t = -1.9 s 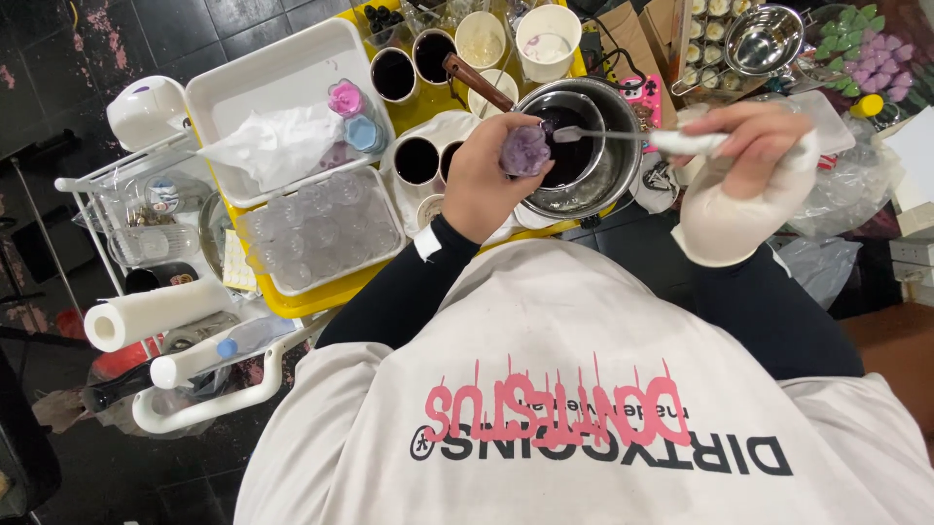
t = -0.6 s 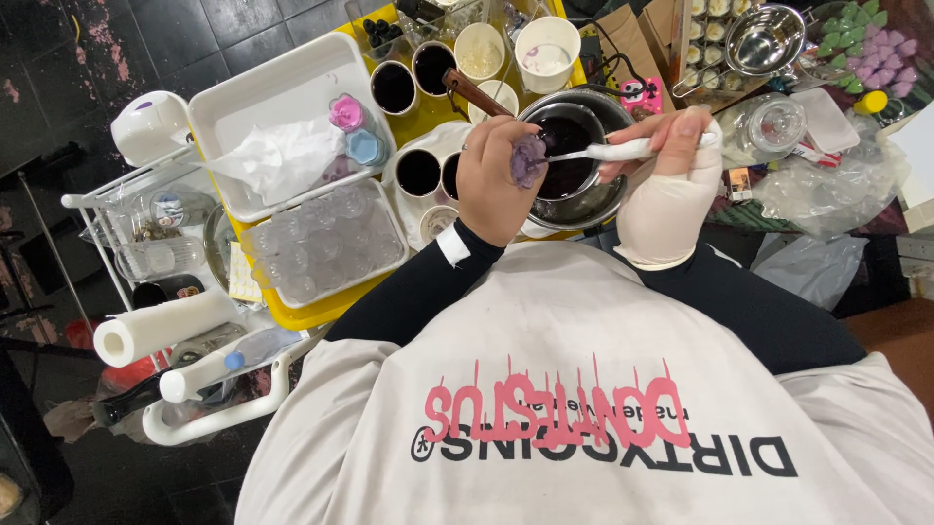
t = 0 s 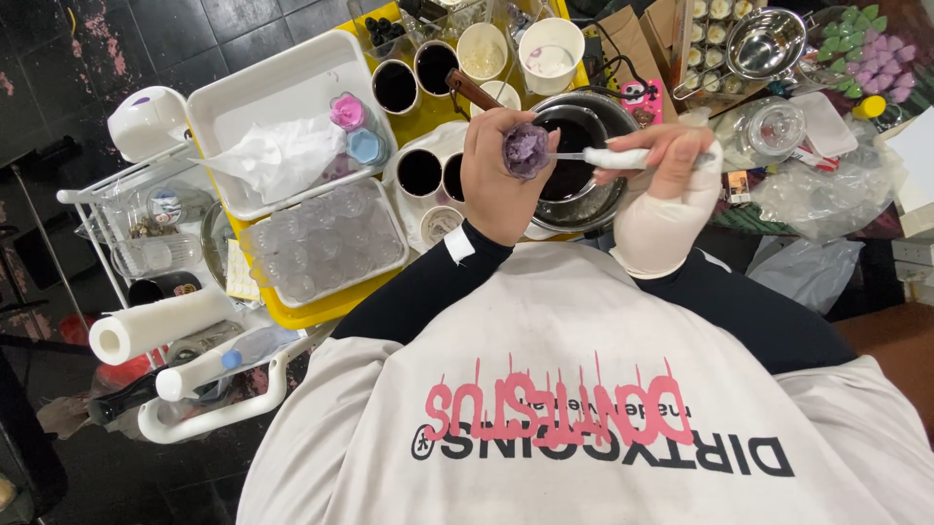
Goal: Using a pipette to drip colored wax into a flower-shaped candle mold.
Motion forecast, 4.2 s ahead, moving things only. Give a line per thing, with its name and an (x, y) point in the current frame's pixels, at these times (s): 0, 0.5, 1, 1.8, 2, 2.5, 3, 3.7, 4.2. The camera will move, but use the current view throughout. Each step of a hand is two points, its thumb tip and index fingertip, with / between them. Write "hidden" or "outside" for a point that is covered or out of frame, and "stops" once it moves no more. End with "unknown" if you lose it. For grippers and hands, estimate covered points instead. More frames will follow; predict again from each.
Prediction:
purple flower-shaped candle mold: (525, 149) (526, 149) (535, 151) (528, 152) (519, 157) (517, 163) (522, 161) (538, 165) (547, 158)
metal spatula with white handle: (606, 157) (605, 154) (622, 143) (649, 148) (616, 158) (629, 166) (667, 150) (616, 190) (620, 177)
left hand: (558, 141)/(525, 117) (544, 148)/(520, 114) (537, 160)/(530, 115) (529, 165)/(528, 120) (535, 171)/(520, 127) (537, 180)/(528, 126) (524, 182)/(525, 132) (545, 169)/(543, 142) (530, 165)/(549, 127)
right hand: (698, 141)/(656, 158) (668, 154)/(643, 161) (711, 119)/(670, 132) (727, 127)/(690, 141) (651, 151)/(637, 155) (632, 189)/(638, 192) (778, 138)/(734, 147) (668, 213)/(652, 207) (692, 161)/(660, 175)

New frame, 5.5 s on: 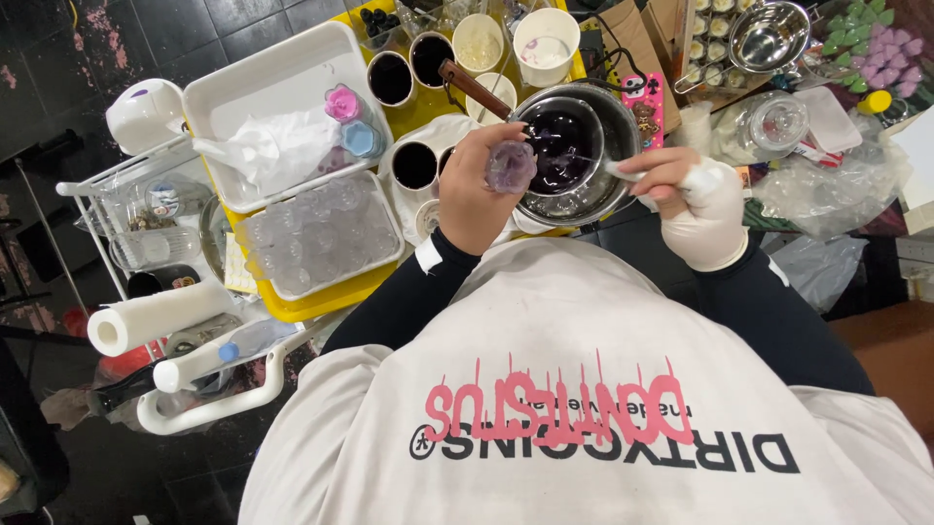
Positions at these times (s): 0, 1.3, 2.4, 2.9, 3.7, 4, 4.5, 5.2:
purple flower-shaped candle mold: (511, 166) (531, 179) (530, 189) (531, 190) (531, 179) stops
metal spatula with white handle: (623, 171) (587, 198) (588, 200) (592, 197) (587, 210) (587, 209) (598, 193) (599, 196)
left hand: (531, 164)/(517, 129) (544, 199)/(541, 161) (535, 208)/(540, 172) (537, 208)/(541, 172) (541, 190)/(533, 154) (536, 183)/(529, 154) (533, 177)/(529, 143) (532, 174)/(523, 149)
right hand: (642, 189)/(638, 192) (620, 239)/(629, 231) (618, 264)/(633, 235) (633, 254)/(634, 231) (611, 258)/(622, 238) (618, 259)/(624, 236) (636, 243)/(638, 224) (642, 204)/(629, 206)

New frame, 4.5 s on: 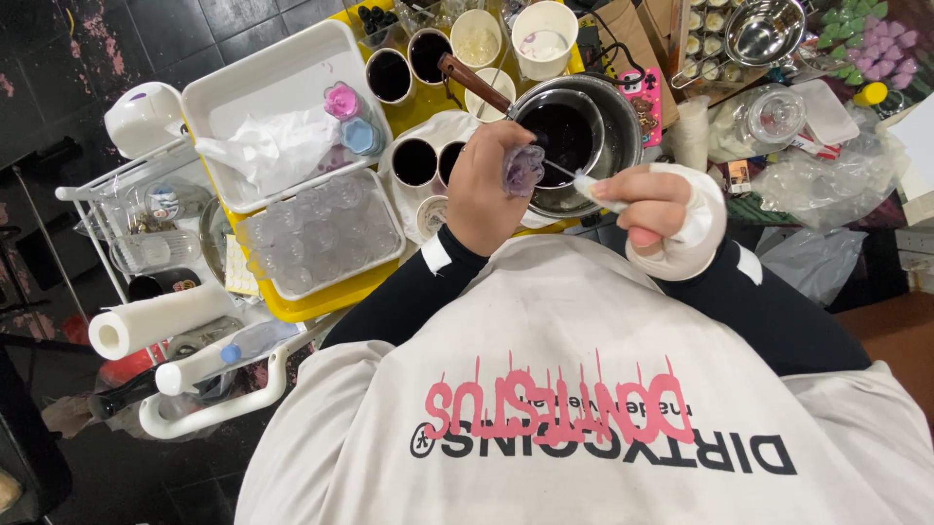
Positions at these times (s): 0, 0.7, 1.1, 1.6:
purple flower-shaped candle mold: (522, 168) (520, 172) (516, 165) (496, 160)
metal spatula with white handle: (591, 187) (592, 190) (593, 184) (668, 147)
left hand: (528, 173)/(522, 138) (527, 170)/(516, 145) (509, 168)/(508, 136) (514, 158)/(488, 132)
right hand: (630, 236)/(632, 217) (635, 197)/(623, 200) (665, 155)/(641, 177) (769, 141)/(730, 151)

